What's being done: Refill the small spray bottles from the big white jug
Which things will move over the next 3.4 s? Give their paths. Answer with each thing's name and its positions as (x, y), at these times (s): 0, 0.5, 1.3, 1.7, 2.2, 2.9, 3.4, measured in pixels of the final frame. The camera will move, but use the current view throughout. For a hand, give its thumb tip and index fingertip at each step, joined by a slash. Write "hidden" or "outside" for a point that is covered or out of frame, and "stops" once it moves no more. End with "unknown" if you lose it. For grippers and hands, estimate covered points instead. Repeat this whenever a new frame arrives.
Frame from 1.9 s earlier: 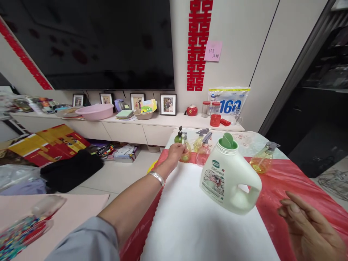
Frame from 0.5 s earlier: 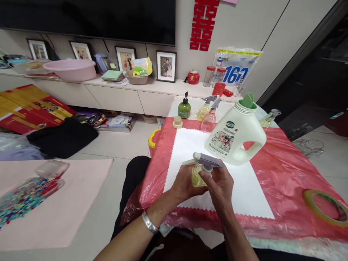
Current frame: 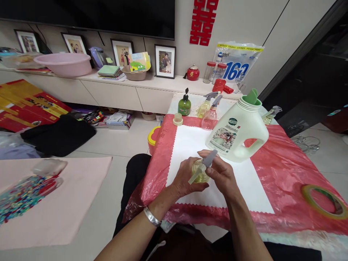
yellow spray bottle: (199, 173) (200, 172) (199, 172) (200, 173) (198, 170) (190, 155) (192, 155)
grey spray head with green trigger: (206, 163) (216, 164) (214, 166) (214, 165) (219, 172) (223, 179) (223, 179)
left hand: (209, 186)/(204, 164) (208, 186)/(203, 161) (208, 188)/(201, 161) (208, 188)/(201, 160) (207, 184)/(197, 159) (199, 164)/(185, 145) (200, 165)/(187, 145)
right hand: (204, 170)/(201, 156) (207, 167)/(211, 147) (203, 172)/(202, 157) (204, 168)/(206, 154) unknown

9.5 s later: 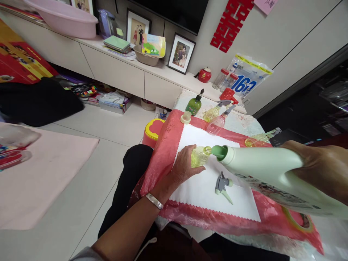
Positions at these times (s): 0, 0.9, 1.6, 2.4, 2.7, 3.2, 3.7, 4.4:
right hand: (285, 168)/(272, 158) (287, 170)/(275, 160) (288, 168)/(276, 159) (288, 169)/(274, 159) stops

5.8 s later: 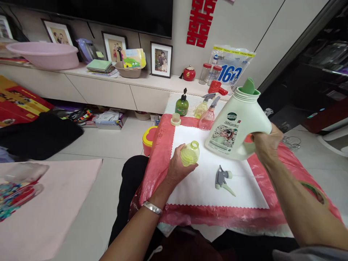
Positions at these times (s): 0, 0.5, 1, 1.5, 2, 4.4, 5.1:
yellow spray bottle: (190, 154) (188, 154) (187, 154) (187, 153) (189, 155) (210, 180) (222, 187)
grey spray head with green trigger: (223, 179) (223, 179) (223, 179) (225, 173) (282, 171) (235, 175) (230, 174)
left hand: (196, 165)/(184, 145) (195, 164)/(184, 146) (195, 163)/(183, 147) (192, 159)/(182, 145) (196, 166)/(185, 149) (217, 193)/(209, 167) (225, 172)/(223, 166)
right hand: (251, 130)/(254, 128) (242, 141)/(243, 137) (229, 175)/(224, 169) (231, 174)/(225, 166) (267, 170)/(265, 160) (224, 177)/(221, 170) (224, 177)/(218, 166)

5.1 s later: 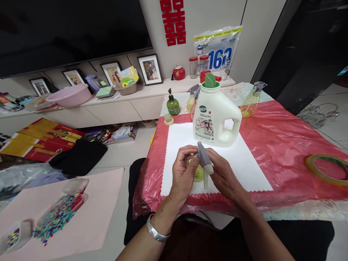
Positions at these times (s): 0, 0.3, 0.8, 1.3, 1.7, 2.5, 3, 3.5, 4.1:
yellow spray bottle: (198, 172) (200, 172) (199, 173) (198, 173) (198, 172) (197, 173) (197, 173) (203, 167) (205, 176)
grey spray head with green trigger: (204, 159) (199, 159) (199, 159) (197, 156) (197, 155) (195, 155) (196, 155) (217, 145) (226, 151)
left hand: (199, 157)/(198, 152) (195, 159)/(197, 155) (197, 159)/(198, 155) (198, 160)/(197, 154) (195, 158)/(193, 151) (194, 160)/(192, 151) (196, 159)/(192, 152) (192, 170)/(191, 159) (213, 193)/(201, 164)
right hand: (202, 162)/(192, 153) (198, 163)/(195, 155) (201, 163)/(193, 158) (198, 164)/(197, 156) (198, 164)/(199, 155) (197, 165)/(197, 155) (196, 166)/(196, 156) (216, 155)/(217, 147) (204, 183)/(213, 157)

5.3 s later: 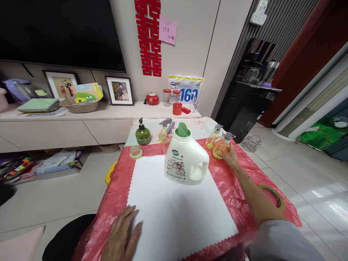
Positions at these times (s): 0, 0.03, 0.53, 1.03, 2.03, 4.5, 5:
pink spray bottle: (166, 144) (166, 144) (166, 144) (166, 142) (142, 215) (153, 211) hidden
grey spray head with pink trigger: (171, 128) (171, 128) (171, 128) (170, 127) (141, 200) (220, 176) hidden
left hand: (138, 225)/(137, 212) (138, 225)/(137, 212) (134, 224)/(142, 206) (170, 136)/(168, 132) (148, 209)/(147, 201) (157, 220)/(145, 198) unknown

